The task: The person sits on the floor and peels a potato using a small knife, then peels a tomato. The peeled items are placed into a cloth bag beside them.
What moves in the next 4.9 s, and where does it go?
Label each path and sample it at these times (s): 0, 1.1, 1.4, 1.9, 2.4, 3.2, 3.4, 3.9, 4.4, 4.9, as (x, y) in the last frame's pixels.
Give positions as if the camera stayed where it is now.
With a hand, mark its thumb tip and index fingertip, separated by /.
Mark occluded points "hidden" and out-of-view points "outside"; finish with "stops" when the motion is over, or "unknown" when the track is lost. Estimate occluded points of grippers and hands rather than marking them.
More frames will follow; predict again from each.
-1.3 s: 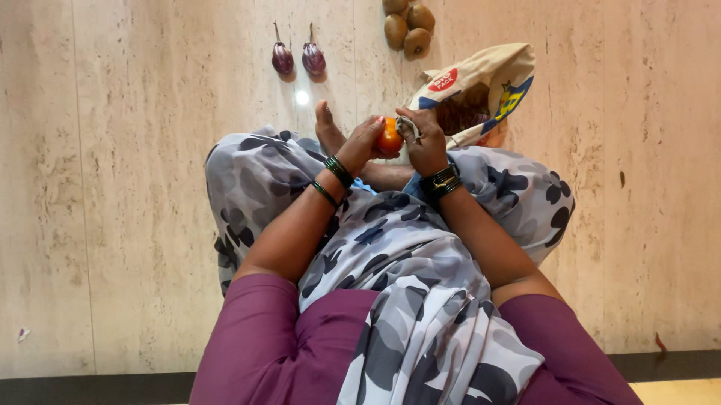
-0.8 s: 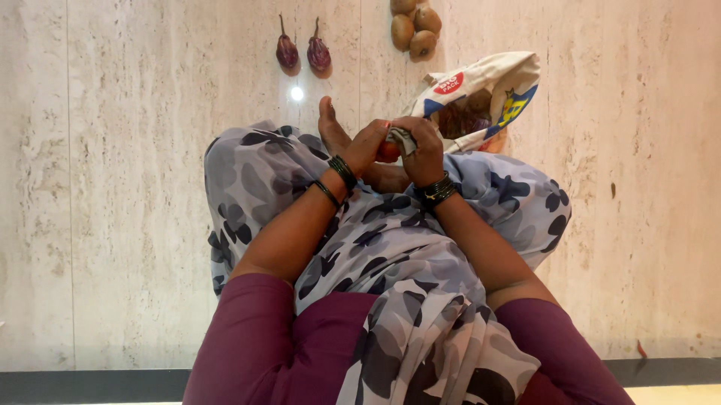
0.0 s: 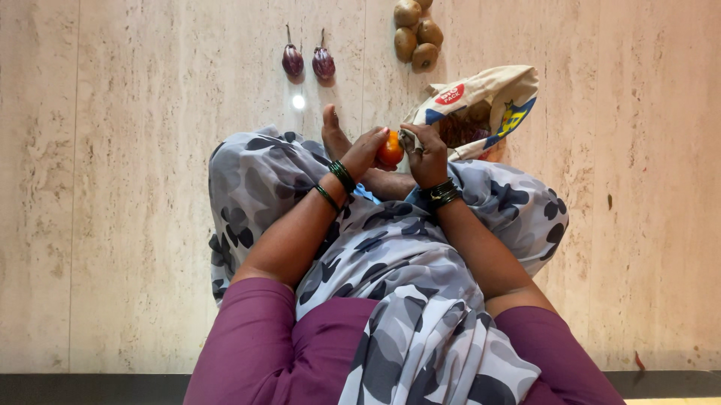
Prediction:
red-orange tomato: (390, 149) (389, 156) (385, 140) (404, 153) (400, 138) (406, 134) (407, 138) (397, 125) (406, 144) (399, 139)
small grey patterned cloth: (408, 142) (402, 150) (407, 144) (416, 143) (420, 135) (425, 137) (431, 134) (418, 130) (420, 136) (414, 141)
left hand: (383, 130)/(393, 136) (388, 133)/(397, 139) (376, 125)/(389, 127) (401, 132)/(410, 136) (395, 126)/(402, 120) (389, 114)/(402, 115) (389, 120)/(406, 116) (392, 120)/(395, 111) (402, 133)/(409, 127) (402, 133)/(405, 125)
right hand: (405, 137)/(404, 124) (401, 145)/(396, 132) (403, 139)/(402, 129) (412, 137)/(410, 126) (415, 135)/(416, 122) (405, 149)/(417, 114) (426, 135)/(415, 120) (413, 135)/(419, 113) (424, 135)/(414, 119) (417, 138)/(409, 124)

